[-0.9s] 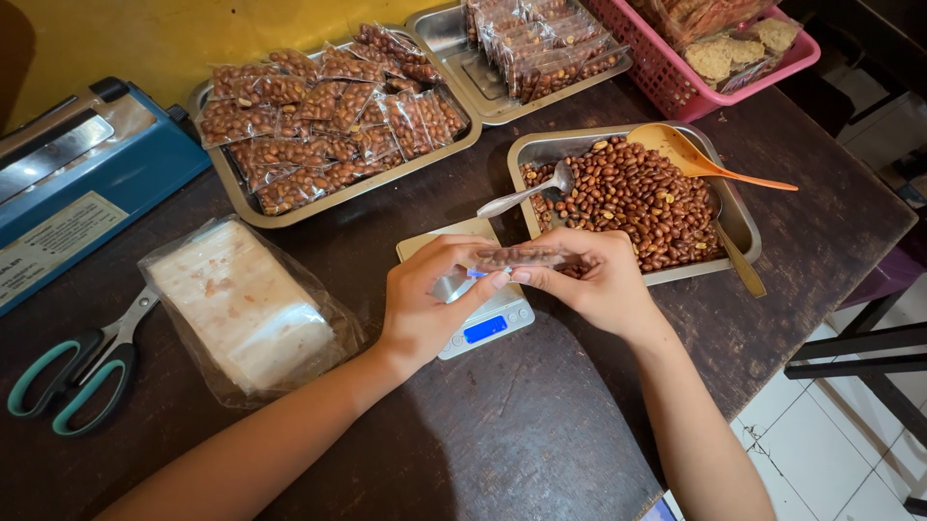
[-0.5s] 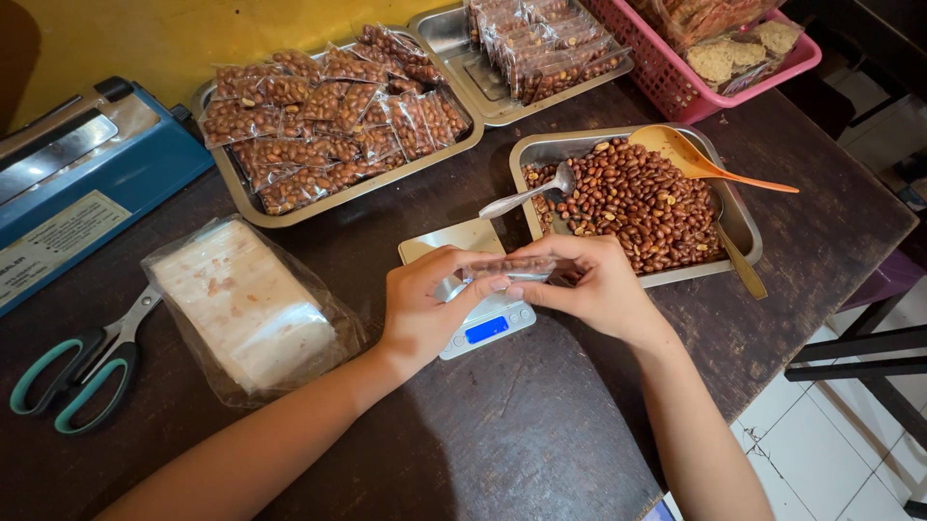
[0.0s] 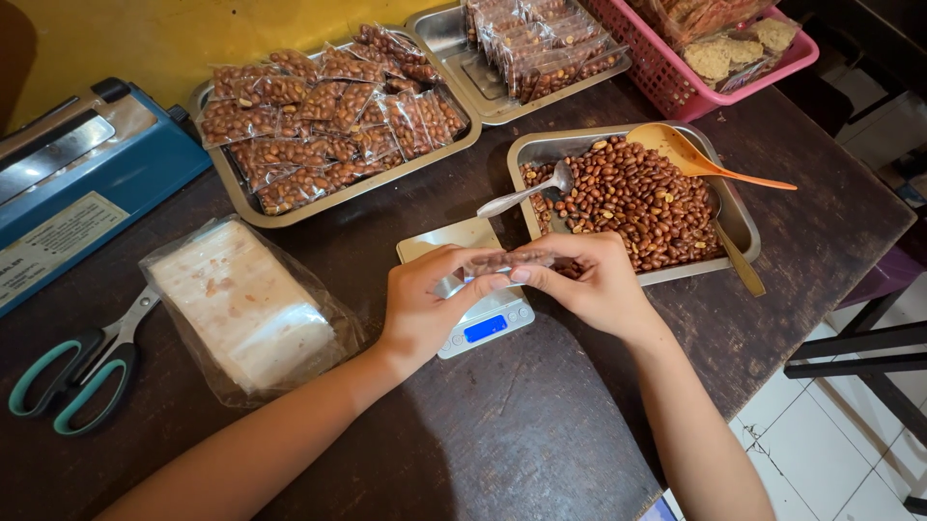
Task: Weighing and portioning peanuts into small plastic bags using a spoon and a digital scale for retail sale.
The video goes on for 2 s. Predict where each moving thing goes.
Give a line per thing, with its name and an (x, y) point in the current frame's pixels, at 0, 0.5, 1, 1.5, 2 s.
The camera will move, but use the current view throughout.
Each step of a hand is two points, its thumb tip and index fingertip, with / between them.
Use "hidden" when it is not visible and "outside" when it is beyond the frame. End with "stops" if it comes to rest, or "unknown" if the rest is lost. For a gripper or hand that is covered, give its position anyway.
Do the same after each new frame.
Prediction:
small clear plastic bag of peanuts: (511, 263) (512, 266) (510, 263) (500, 246) (497, 254)
right hand: (510, 275)/(509, 261) (508, 288)/(511, 258) (513, 268)/(515, 257) (499, 271)/(502, 234) (527, 242)/(528, 193)

